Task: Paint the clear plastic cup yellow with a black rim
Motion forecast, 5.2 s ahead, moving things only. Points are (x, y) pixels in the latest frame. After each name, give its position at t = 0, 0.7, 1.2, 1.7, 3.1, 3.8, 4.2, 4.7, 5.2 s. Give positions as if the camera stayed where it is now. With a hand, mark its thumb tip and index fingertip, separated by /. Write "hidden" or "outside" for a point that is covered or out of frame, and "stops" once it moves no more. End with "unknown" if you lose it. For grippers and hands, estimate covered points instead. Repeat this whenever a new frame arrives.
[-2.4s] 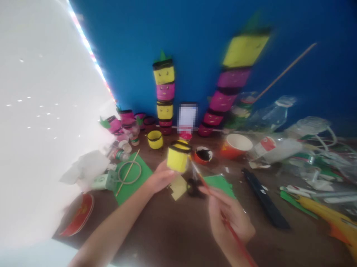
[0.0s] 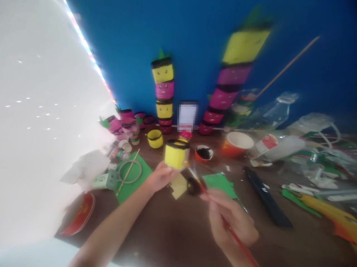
yellow-painted plastic cup with black rim: (177, 155) (175, 154) (176, 154) (175, 154) (179, 158) (178, 158) (176, 155) (176, 155) (170, 149)
long red paintbrush: (223, 219) (220, 218) (216, 215) (216, 217) (230, 213) (226, 216) (225, 218) (226, 214) (237, 210)
left hand: (172, 170)/(178, 156) (171, 168)/(176, 154) (171, 169)/(176, 154) (170, 167)/(175, 155) (171, 173)/(179, 160) (170, 172)/(178, 157) (169, 169)/(176, 155) (169, 169)/(177, 155) (164, 159)/(172, 152)
right hand: (211, 201)/(208, 196) (209, 202)/(205, 198) (203, 198)/(199, 191) (204, 200)/(199, 195) (219, 198)/(214, 193) (213, 198)/(208, 194) (213, 200)/(207, 198) (214, 199)/(208, 194) (219, 191)/(214, 184)

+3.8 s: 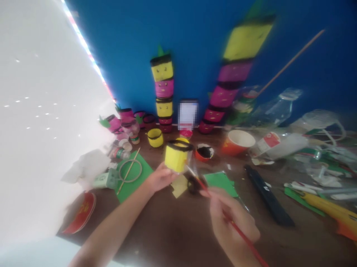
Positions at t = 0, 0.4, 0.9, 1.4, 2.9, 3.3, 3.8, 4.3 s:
yellow-painted plastic cup with black rim: (178, 156) (176, 153) (176, 154) (171, 148) (169, 146) (173, 150) (176, 153) (176, 153)
long red paintbrush: (226, 215) (226, 217) (227, 213) (238, 209) (242, 173) (232, 201) (233, 205) (231, 206)
left hand: (170, 171)/(178, 156) (169, 168)/(176, 154) (169, 168)/(177, 154) (164, 158)/(172, 151) (160, 154)/(169, 149) (165, 160)/(173, 152) (167, 164)/(174, 154) (168, 164)/(174, 153)
right hand: (214, 197)/(209, 193) (214, 199)/(207, 197) (215, 198)/(209, 193) (220, 190)/(215, 183) (218, 159)/(213, 156) (215, 186)/(215, 181) (213, 189)/(212, 182) (211, 188)/(208, 181)

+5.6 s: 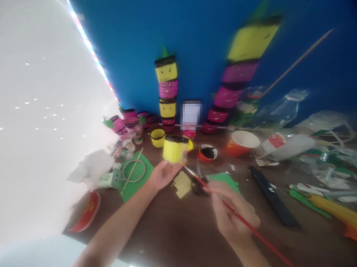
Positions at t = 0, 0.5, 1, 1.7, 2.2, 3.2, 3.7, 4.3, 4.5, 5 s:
long red paintbrush: (232, 211) (235, 209) (228, 215) (224, 214) (223, 214) (227, 212) (225, 215) (222, 215) (222, 217) (223, 213)
left hand: (168, 161)/(176, 153) (169, 161)/(178, 153) (171, 165)/(179, 153) (172, 165)/(178, 156) (172, 165)/(178, 156) (173, 166)/(179, 155) (172, 166)/(179, 156) (170, 163)/(173, 162) (169, 162)/(171, 162) (168, 160)/(176, 153)
right hand: (214, 192)/(209, 191) (214, 192)/(213, 186) (208, 189)/(207, 187) (209, 194)/(205, 193) (208, 196)/(206, 194) (212, 193)/(207, 189) (209, 195)/(207, 192) (207, 196)/(205, 194) (206, 197)/(205, 197) (210, 194)/(209, 192)

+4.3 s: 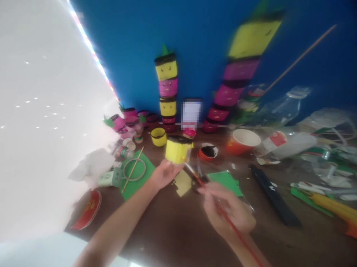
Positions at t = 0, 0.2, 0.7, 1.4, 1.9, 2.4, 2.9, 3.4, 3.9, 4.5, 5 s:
left hand: (171, 162)/(173, 160) (169, 160)/(171, 161) (169, 159)/(176, 152) (167, 157)/(175, 150) (167, 157)/(175, 150) (168, 158)/(176, 151) (168, 159)/(176, 157) (168, 161)/(180, 156) (170, 163)/(180, 154) stops
right hand: (208, 194)/(206, 192) (207, 196)/(205, 195) (211, 193)/(210, 191) (203, 192)/(198, 190) (203, 194)/(199, 192) (205, 193)/(202, 192) (205, 193)/(200, 190) (210, 189)/(205, 187) (209, 188)/(204, 187) (209, 192)/(206, 191) (210, 195)/(206, 194)

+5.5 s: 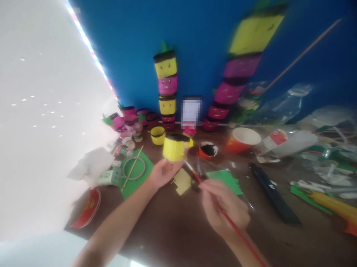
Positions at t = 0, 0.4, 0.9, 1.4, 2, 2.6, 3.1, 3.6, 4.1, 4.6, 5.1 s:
yellow-painted plastic cup with black rim: (176, 148) (166, 142) (167, 142) (171, 144) (173, 145) (173, 145) (174, 146) stops
long red paintbrush: (224, 212) (256, 183) (223, 151) (243, 185) (220, 208) (217, 211) (218, 208) (217, 210) (218, 209) (220, 205) (219, 209)
left hand: (167, 158)/(176, 150) (158, 150)/(171, 147) (158, 149)/(170, 145) (162, 151)/(172, 146) (165, 154)/(174, 148) (165, 155)/(173, 148) (166, 155)/(174, 148) stops
right hand: (208, 192)/(204, 191) (212, 158)/(210, 155) (195, 145)/(192, 146) (218, 170)/(216, 166) (201, 188)/(202, 189) (201, 190)/(201, 192) (202, 188)/(202, 189) (203, 190)/(203, 192) (202, 189)/(203, 191) (205, 186)/(206, 185) (203, 188)/(204, 188)

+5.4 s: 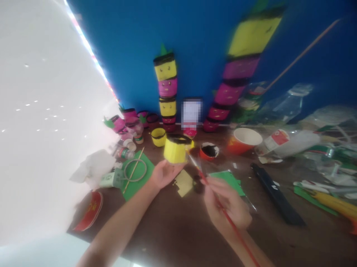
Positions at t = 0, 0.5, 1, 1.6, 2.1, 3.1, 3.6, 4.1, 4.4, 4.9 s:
yellow-painted plastic cup with black rim: (177, 149) (178, 149) (178, 150) (179, 151) (179, 150) (172, 146) (166, 144) (168, 143) (170, 144) (174, 147)
long red paintbrush: (223, 208) (223, 210) (221, 214) (222, 210) (222, 213) (236, 208) (234, 164) (217, 155) (244, 165) (225, 201)
left hand: (168, 159)/(178, 152) (169, 160)/(179, 152) (168, 160)/(179, 152) (170, 161)/(179, 152) (169, 161)/(179, 152) (166, 155)/(174, 149) (159, 151)/(168, 145) (159, 150)/(169, 145) (159, 151)/(171, 148) (165, 154)/(175, 150)
right hand: (207, 188)/(207, 189) (206, 189)/(207, 190) (206, 192)/(206, 192) (208, 190)/(209, 190) (208, 191)/(208, 191) (215, 182)/(213, 179) (200, 150)/(198, 151) (194, 148)/(192, 150) (204, 147)/(203, 148) (211, 186)/(209, 180)

